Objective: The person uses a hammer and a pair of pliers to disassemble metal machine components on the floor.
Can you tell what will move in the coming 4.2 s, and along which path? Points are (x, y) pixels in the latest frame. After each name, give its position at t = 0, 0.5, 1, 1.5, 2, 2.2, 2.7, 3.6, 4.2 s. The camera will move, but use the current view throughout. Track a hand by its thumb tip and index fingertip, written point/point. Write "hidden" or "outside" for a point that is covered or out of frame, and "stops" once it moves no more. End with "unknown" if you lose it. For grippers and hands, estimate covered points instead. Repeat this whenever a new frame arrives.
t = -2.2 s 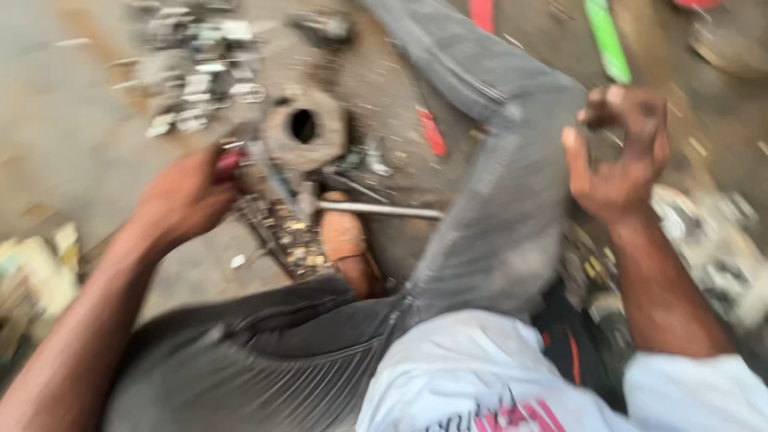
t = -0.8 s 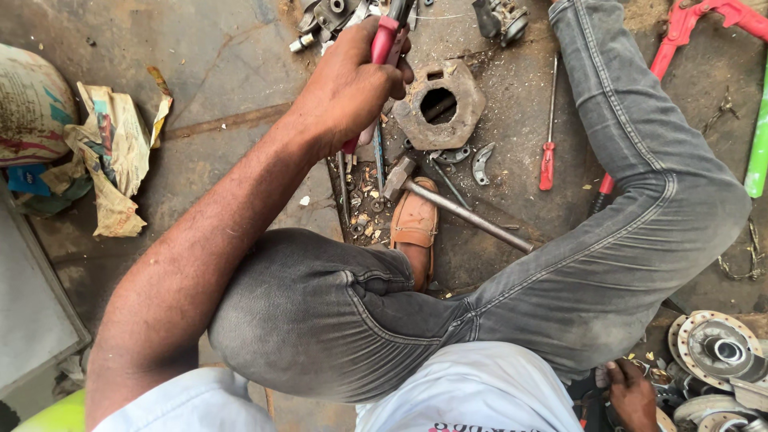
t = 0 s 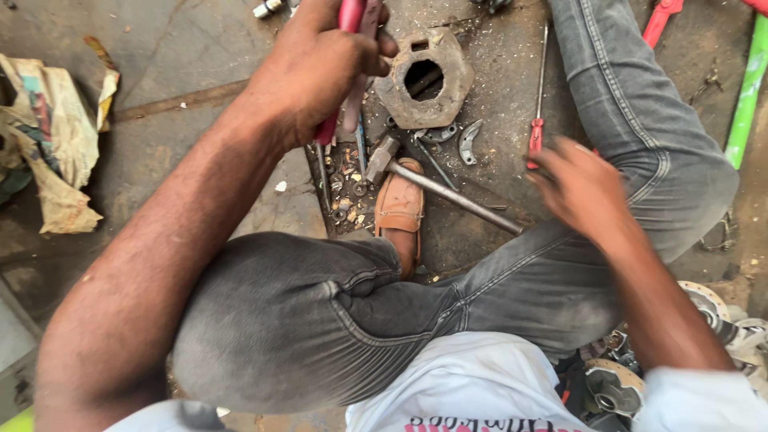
red-handled pliers: (353, 17) (344, 19) (345, 25) (343, 20) (353, 24) (362, 30) (396, 79) (425, 108) (423, 107)
curved silver metal clutch shoe: (468, 142) (468, 142) (463, 156) (479, 149) (499, 130) (518, 111) (549, 72) (523, 60) (512, 64)
left hand: (372, 61)/(380, 20) (362, 64)/(371, 28) (354, 74)/(361, 50) (350, 72)/(358, 45) (359, 78)/(368, 61) (363, 82)/(373, 64) (380, 128)/(381, 108) (417, 122)/(407, 117) (411, 124)/(409, 97)
right hand: (537, 179)/(537, 159) (492, 133)/(482, 124) (486, 149)/(474, 138) (486, 154)/(477, 138) (505, 139)/(485, 119) (523, 121)/(513, 91) (557, 85)/(551, 40) (528, 71)/(528, 31) (521, 70)/(517, 31)

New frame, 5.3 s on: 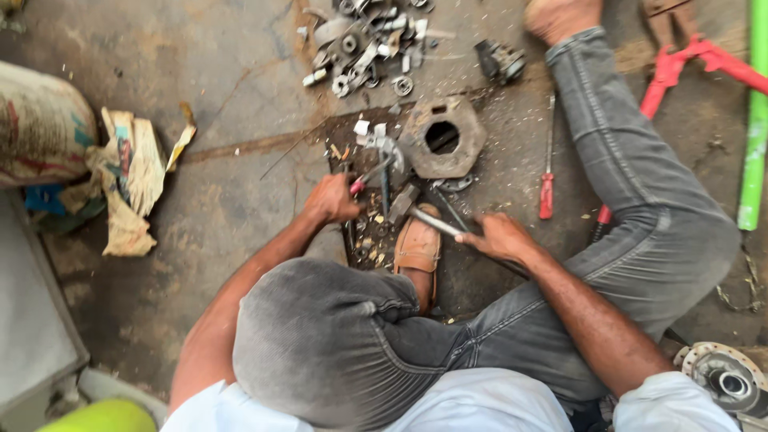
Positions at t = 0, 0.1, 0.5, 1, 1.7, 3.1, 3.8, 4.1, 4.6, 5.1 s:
red-handled pliers: (364, 181) (364, 178) (369, 181) (376, 181) (382, 178) (385, 179) (389, 180) (384, 184) (384, 202) (397, 211)
metal-handled hammer: (434, 222) (435, 224) (434, 229) (462, 194) (440, 157) (493, 143) (474, 158) (465, 160) (525, 170) (498, 161)
curved silver metal clutch shoe: (391, 152) (390, 148) (398, 155) (404, 155) (407, 151) (412, 159) (414, 163) (409, 168) (412, 193) (427, 210)
left hand: (362, 206)/(357, 187) (359, 202)/(357, 190) (365, 198)/(367, 189) (368, 194)/(363, 191) (370, 192)/(364, 187) (372, 188)/(365, 185) (376, 184)/(369, 184) (379, 188)/(370, 186) (382, 217)/(371, 191) (397, 211)/(388, 189)
right hand: (458, 239)/(473, 223) (457, 253)/(470, 240) (450, 253)/(460, 246) (491, 237)/(504, 227) (474, 193)/(472, 159) (515, 189)/(515, 186) (481, 191)/(486, 183) (496, 196)/(502, 211) (512, 198)/(518, 212) (443, 223)/(444, 192)

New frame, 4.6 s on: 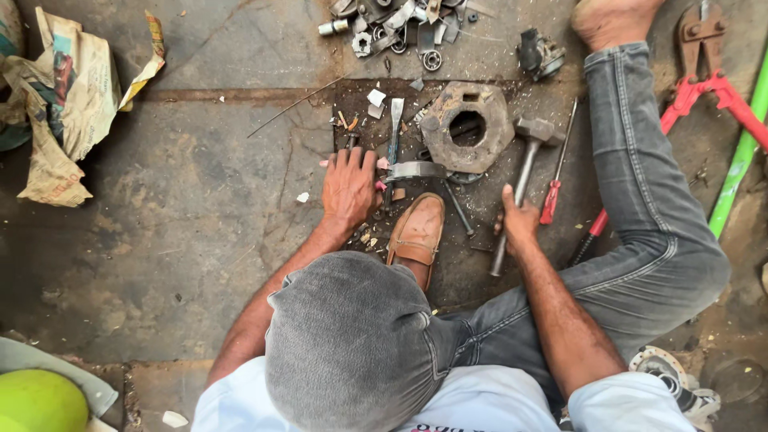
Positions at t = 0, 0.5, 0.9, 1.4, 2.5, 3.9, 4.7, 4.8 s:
red-handled pliers: (383, 175) (397, 188) (404, 197) (416, 209) (415, 200) (385, 138) (388, 125) (387, 128)
metal-handled hammer: (528, 164) (525, 159) (525, 159) (525, 159) (525, 159) (520, 169) (542, 142) (624, 167)
curved silver metal clutch shoe: (415, 170) (433, 195) (466, 197) (476, 190) (459, 176) (424, 136) (428, 126) (428, 129)
left hand: (377, 191)/(371, 161) (396, 188)/(392, 163) (392, 214)/(400, 178) (407, 236)/(420, 208) (420, 214)/(415, 208) (373, 155)/(364, 143) (368, 139)/(364, 131) (368, 134)/(365, 129)
right hand: (505, 189)/(507, 203) (450, 212)/(460, 181) (488, 202)/(471, 195) (471, 191)/(478, 179) (449, 180)/(466, 162) (506, 213)/(519, 193) (530, 198)/(532, 207) (529, 200)/(533, 202)

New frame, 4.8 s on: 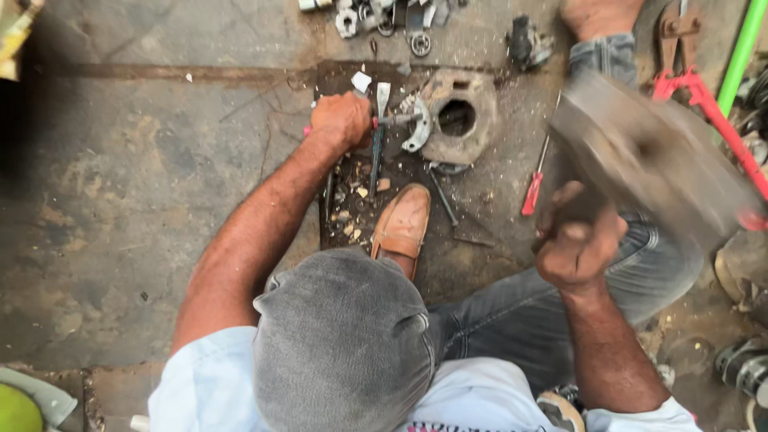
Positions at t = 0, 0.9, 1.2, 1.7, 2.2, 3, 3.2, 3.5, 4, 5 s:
red-handled pliers: (379, 121) (379, 114) (376, 120) (376, 115) (380, 114) (376, 106) (377, 105) (369, 116) (378, 113) (377, 106)
metal-handled hammer: (624, 174) (483, 147) (631, 162) (557, 144) (543, 122) (544, 150) (476, 133) (672, 112) (601, 134) (472, 143)
curved silver metal clutch shoe: (421, 125) (414, 118) (413, 127) (414, 125) (416, 131) (413, 125) (412, 125) (403, 135) (415, 128) (414, 121)
left hand: (360, 127)/(356, 122) (364, 123)/(357, 120) (357, 123)/(352, 119) (356, 118)/(351, 111) (364, 105)/(358, 107) (360, 107)/(352, 102) (360, 105)/(351, 106) (353, 108)/(346, 107) (359, 116)/(351, 110) (365, 113)/(357, 111)
right hand: (527, 202)/(529, 204) (490, 187)/(503, 192) (545, 190)/(540, 186) (530, 184)/(536, 182) (532, 170)/(546, 172) (494, 166)/(510, 165) (497, 176)/(519, 175) (526, 164)/(534, 158) (583, 193)/(574, 183) (491, 174)/(501, 187)

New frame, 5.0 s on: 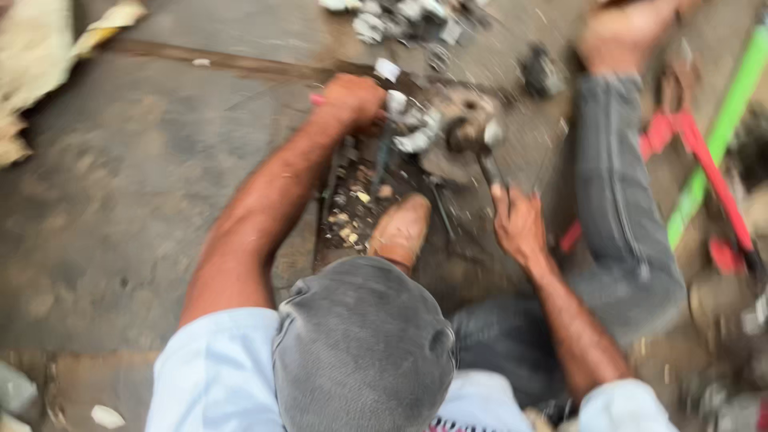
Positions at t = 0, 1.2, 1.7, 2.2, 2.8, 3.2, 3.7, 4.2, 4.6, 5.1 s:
red-handled pliers: (386, 114) (380, 119) (381, 136) (381, 143) (380, 149) (377, 148) (376, 146) stops
metal-handled hammer: (485, 160) (471, 172) (465, 174) (526, 159) (505, 143) (505, 143) (505, 143) (505, 143) (505, 143) (503, 164)
left hand: (375, 119)/(366, 116) (367, 122)/(362, 121) (372, 129)/(362, 121) (371, 158)/(361, 150) (372, 167)/(366, 161) (370, 167)/(363, 165) (371, 169)/(368, 151) (372, 170)/(369, 130) (364, 169)/(358, 154) (362, 164)/(355, 157)
right hand: (496, 190)/(502, 203) (482, 200)/(495, 202) (479, 195)/(492, 194) (503, 176)/(509, 188) (461, 169)/(485, 149) (402, 157)/(427, 111) (401, 153)/(428, 107) (404, 153)/(426, 106) (413, 154)/(438, 113) (489, 180)/(510, 174)

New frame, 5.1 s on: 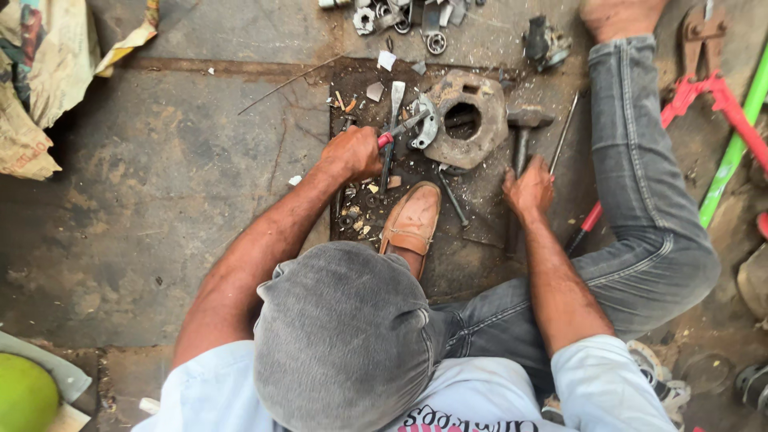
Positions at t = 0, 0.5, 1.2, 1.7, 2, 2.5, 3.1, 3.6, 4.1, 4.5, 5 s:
red-handled pliers: (389, 137) (386, 133) (386, 135) (385, 144) (382, 148) (356, 160) (392, 148) (453, 92) (501, 113) (513, 98) (516, 111)
metal-handled hammer: (522, 152) (552, 144) (516, 119) (494, 142) (457, 148) (467, 157) (513, 226) stops
curved silver metal clutch shoe: (427, 122) (423, 124) (424, 125) (424, 134) (419, 142) (404, 153) (472, 171) (555, 101) (616, 110) (636, 108) (625, 118)
left hand: (375, 161)/(368, 155) (370, 162)/(364, 152) (371, 162)/(363, 157) (366, 166)/(361, 158) (367, 171)/(358, 159) (356, 166)/(362, 145) (385, 150)/(411, 119) (435, 128)/(471, 79) (504, 126)/(479, 86) (504, 116)/(503, 70) (506, 127)/(505, 90)
right hand: (510, 170)/(533, 163) (520, 178)/(547, 160) (505, 166)/(522, 127) (490, 175)/(501, 139) (465, 181)/(460, 146) (469, 178)/(488, 156) (510, 196)/(511, 166) (582, 129)/(595, 96) (599, 136)/(626, 105) (645, 138)/(660, 131) (600, 150)/(611, 117)

